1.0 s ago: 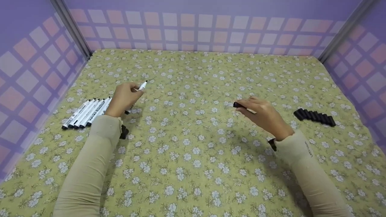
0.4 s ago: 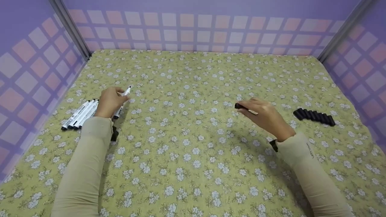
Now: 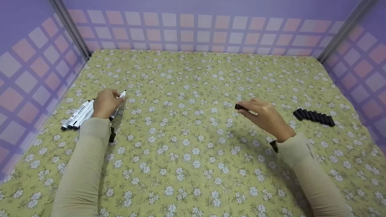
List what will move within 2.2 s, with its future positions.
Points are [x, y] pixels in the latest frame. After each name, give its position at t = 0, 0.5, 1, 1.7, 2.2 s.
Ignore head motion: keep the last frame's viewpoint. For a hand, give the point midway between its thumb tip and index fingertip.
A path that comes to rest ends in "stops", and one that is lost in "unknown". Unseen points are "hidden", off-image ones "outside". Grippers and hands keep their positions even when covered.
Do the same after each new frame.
black marker cap: [240, 107] [240, 107] [240, 108] [245, 106] [264, 98]
left hand: [122, 95] [120, 99] [122, 102] [122, 95] [136, 90]
right hand: [236, 108] [236, 108] [236, 109] [241, 106] [259, 97]

